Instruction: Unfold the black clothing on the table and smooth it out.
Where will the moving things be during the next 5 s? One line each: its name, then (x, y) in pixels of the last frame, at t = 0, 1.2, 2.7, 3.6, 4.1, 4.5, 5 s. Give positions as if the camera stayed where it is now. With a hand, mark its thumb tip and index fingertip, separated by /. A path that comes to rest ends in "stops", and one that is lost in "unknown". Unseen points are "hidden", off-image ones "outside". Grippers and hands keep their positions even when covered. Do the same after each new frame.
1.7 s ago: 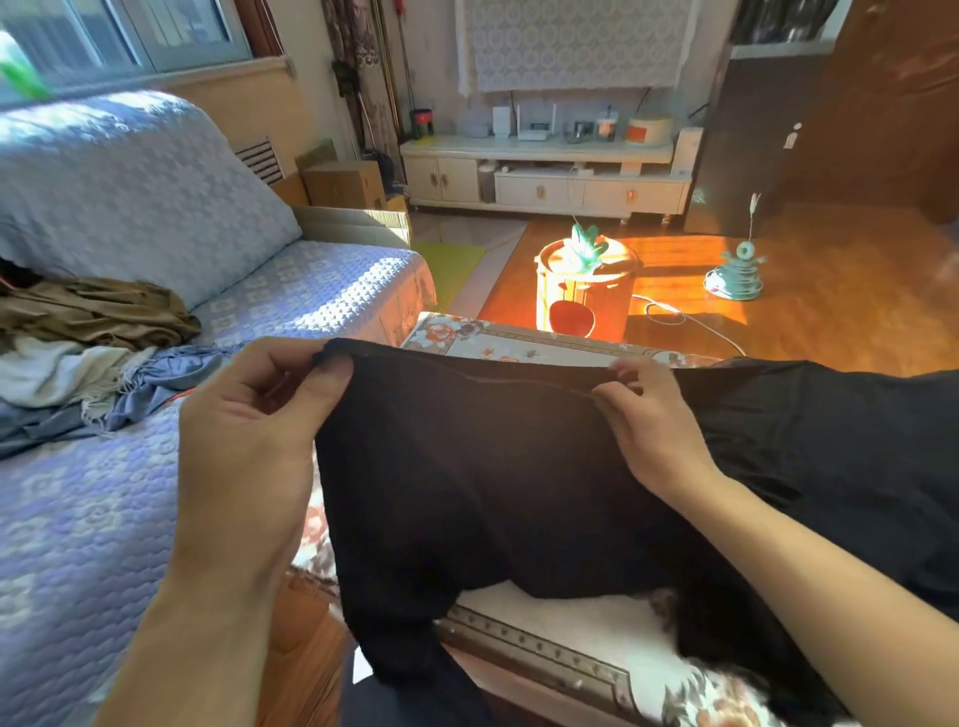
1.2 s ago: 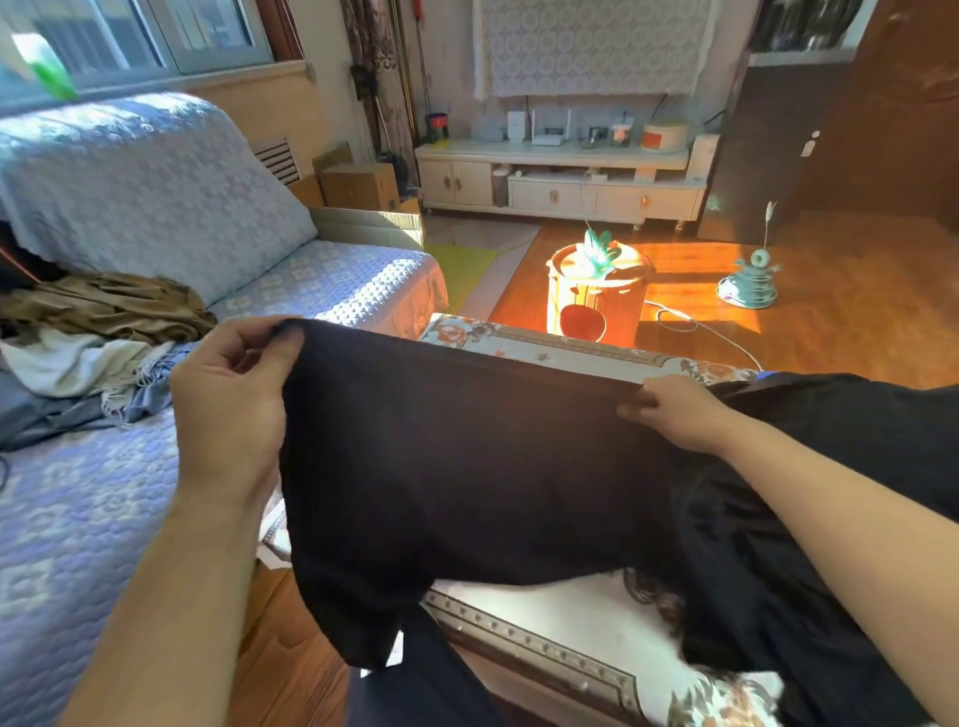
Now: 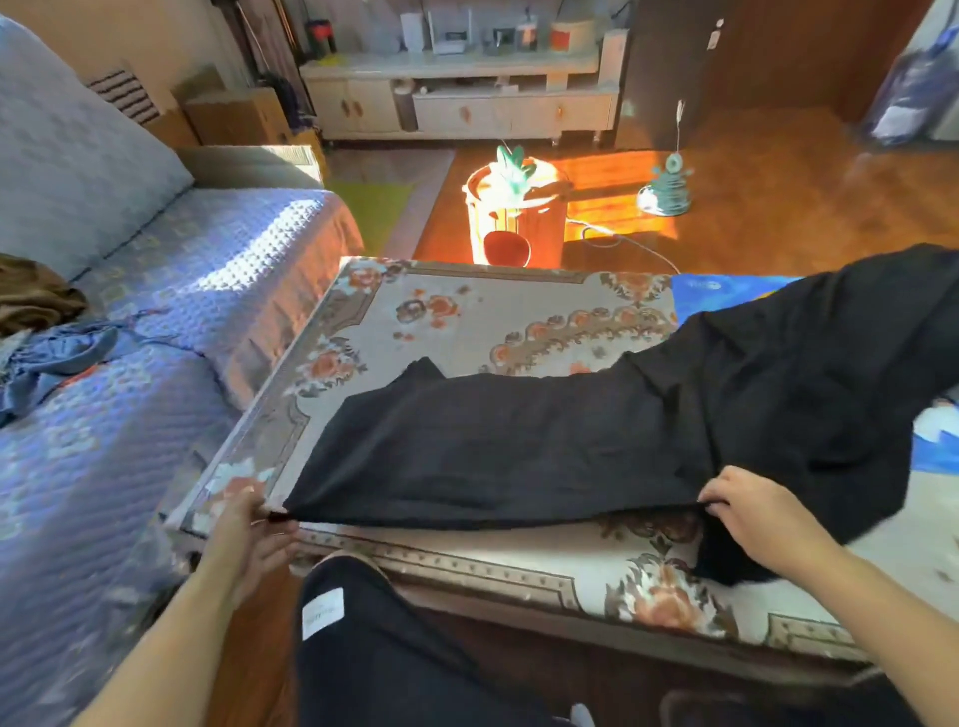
black garment: (652, 427) (682, 269) (669, 401) (665, 404) (678, 406) (668, 395) (650, 392)
left hand: (265, 492)/(280, 503) (165, 156)/(142, 112) (475, 509)/(479, 511) (382, 382)/(372, 398) (370, 400)/(363, 424) (355, 406)/(352, 431) (350, 428)/(342, 454)
right hand: (712, 508)/(701, 508) (797, 161)/(801, 150) (553, 444)/(551, 421) (573, 491)/(573, 442) (779, 412)/(773, 412) (717, 341)/(715, 316) (728, 327)/(710, 322)

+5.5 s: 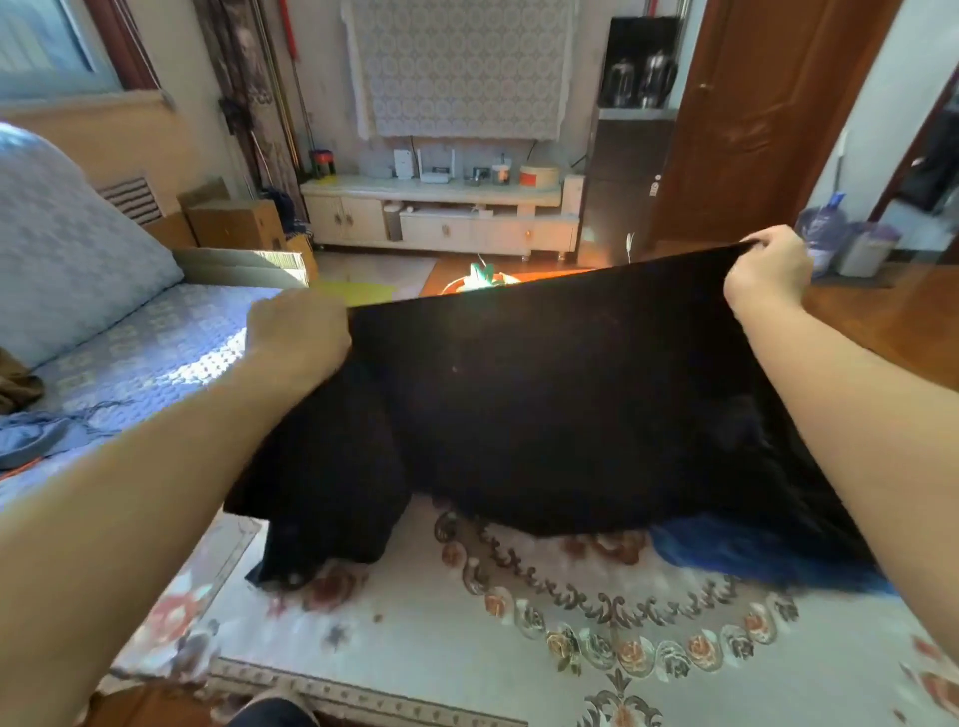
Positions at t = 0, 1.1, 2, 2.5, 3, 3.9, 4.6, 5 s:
black garment: (569, 405) (543, 523) (568, 546) (547, 529) (550, 563) (528, 563) (565, 590) (527, 545)
left hand: (334, 314)/(333, 319) (209, 639)/(211, 655) (461, 625)/(448, 642) (393, 551)/(381, 584) (364, 576)/(350, 601) (354, 578)/(342, 603) (396, 544)/(383, 572) (400, 520)/(388, 544)
right hand: (770, 251)/(753, 239) (639, 609)/(627, 605) (474, 602)/(462, 602) (643, 559)/(627, 555) (662, 704)/(643, 687) (601, 552)/(594, 558) outside/(517, 710) (657, 523)/(669, 502)

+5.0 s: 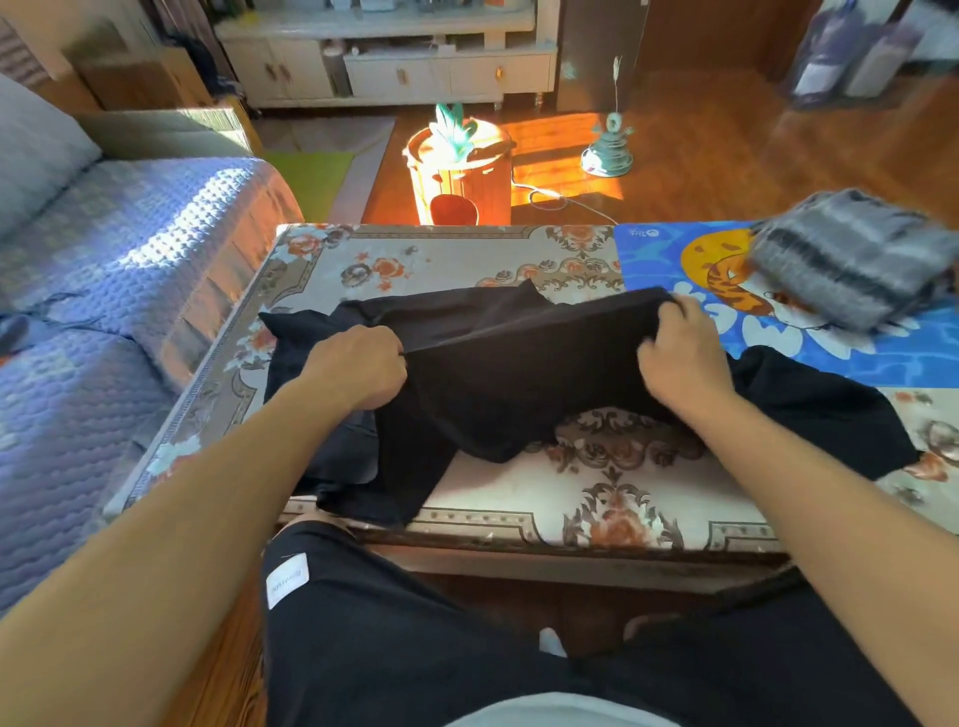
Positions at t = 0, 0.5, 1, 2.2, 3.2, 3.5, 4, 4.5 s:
black garment: (524, 367) (535, 366) (544, 367) (551, 350) (462, 340) stops
left hand: (393, 356)/(384, 377) (393, 358)/(371, 378) (389, 334)/(371, 364) (340, 232)/(334, 258) (321, 241)/(318, 270) (323, 249)/(320, 278) (320, 244)/(316, 276) (326, 249)/(326, 282)
right hand: (653, 335)/(665, 315) (456, 435)/(440, 395) (496, 447)/(485, 392) (458, 333)/(452, 328) (487, 337)/(444, 288) (491, 346)/(441, 318) (495, 342)/(449, 293) (496, 349)/(464, 323)

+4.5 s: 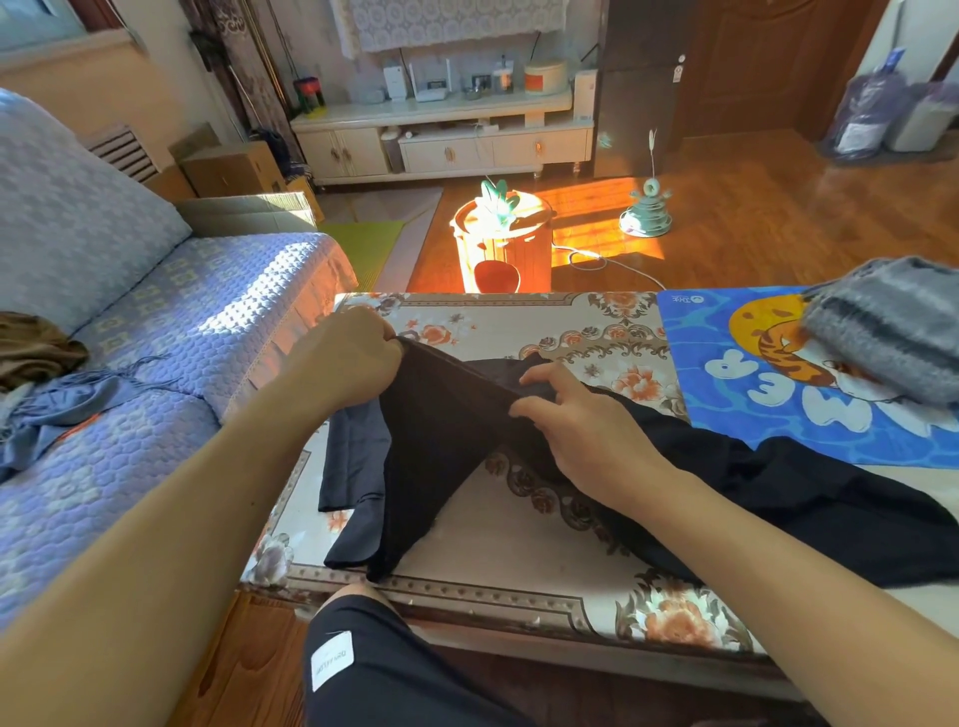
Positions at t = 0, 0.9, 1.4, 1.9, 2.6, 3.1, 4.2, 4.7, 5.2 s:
black garment: (509, 427) (521, 431) (547, 413) (549, 252) (544, 438) (560, 460) (554, 475) (559, 471) (565, 469)
left hand: (388, 338)/(387, 369) (341, 286)/(343, 297) (356, 272)/(360, 281) (327, 200)/(337, 221) (354, 553)/(356, 559) (390, 557)/(392, 572) (388, 562)/(388, 580) (386, 560)/(389, 577) (375, 554)/(379, 575)
right hand: (545, 431)/(514, 406) (585, 453)/(626, 463) (667, 397)/(677, 405) outside (819, 537)/(817, 523) (898, 564)/(893, 557) (725, 563)/(694, 547) (687, 598)/(694, 573) (705, 585)/(689, 560)

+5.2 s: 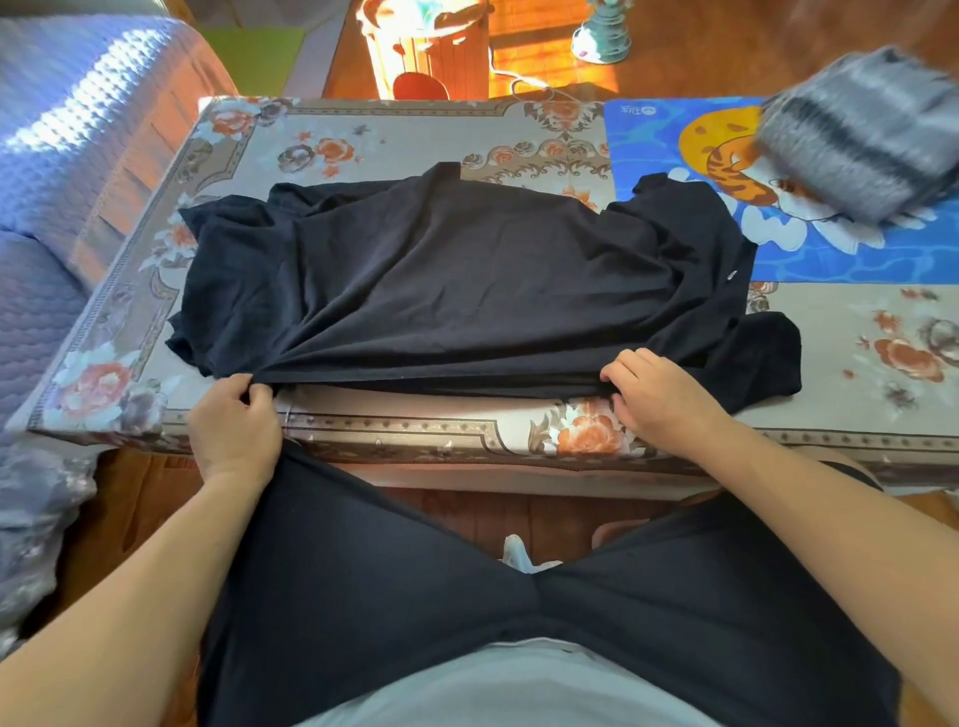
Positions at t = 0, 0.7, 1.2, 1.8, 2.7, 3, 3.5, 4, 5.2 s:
left hand: (255, 386)/(262, 408) (257, 385)/(270, 410) (254, 384)/(271, 404) (268, 380)/(280, 395) (191, 371)/(190, 388) (234, 342)/(235, 295) (427, 403)/(411, 421) (341, 297)/(334, 335) (327, 287)/(329, 323)
right hand: (620, 401)/(607, 378) (492, 405)/(493, 385) (525, 387)/(523, 391) (553, 345)/(554, 346) (572, 370)/(569, 362) (522, 387)/(522, 382) (464, 403)/(461, 390) (659, 341)/(651, 321) (547, 423)/(547, 406)

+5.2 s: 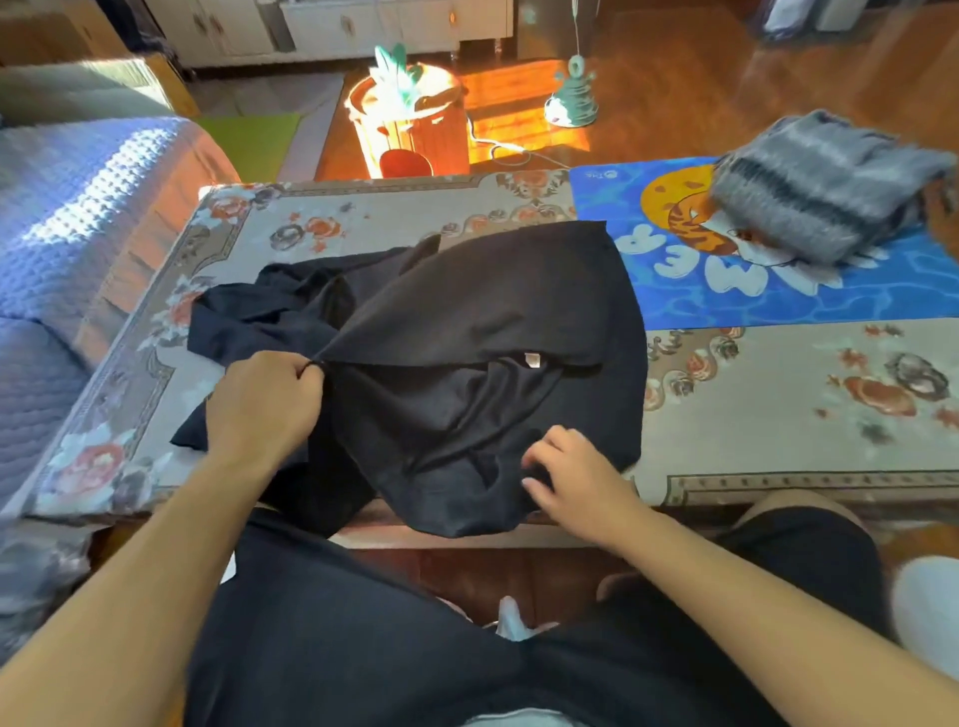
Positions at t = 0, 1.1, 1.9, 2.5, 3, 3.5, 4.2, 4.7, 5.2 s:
black garment: (442, 360) (464, 355) (458, 359) (468, 369) (474, 375) (463, 376) (459, 372) (449, 366) (387, 33)
left hand: (306, 365)/(308, 400) (412, 459)/(400, 471) (405, 454)/(402, 466) (382, 449)/(376, 475) (404, 453)/(395, 477) (386, 453)/(380, 474) (364, 427)/(364, 451) (339, 427)/(343, 441) outside
right hand: (527, 481)/(527, 463) (780, 423)/(784, 402) (489, 351)/(497, 355) (703, 313)/(686, 305) (685, 489)/(685, 496) (750, 476)/(742, 484) (641, 492)/(641, 510) (719, 434)/(722, 473) outside

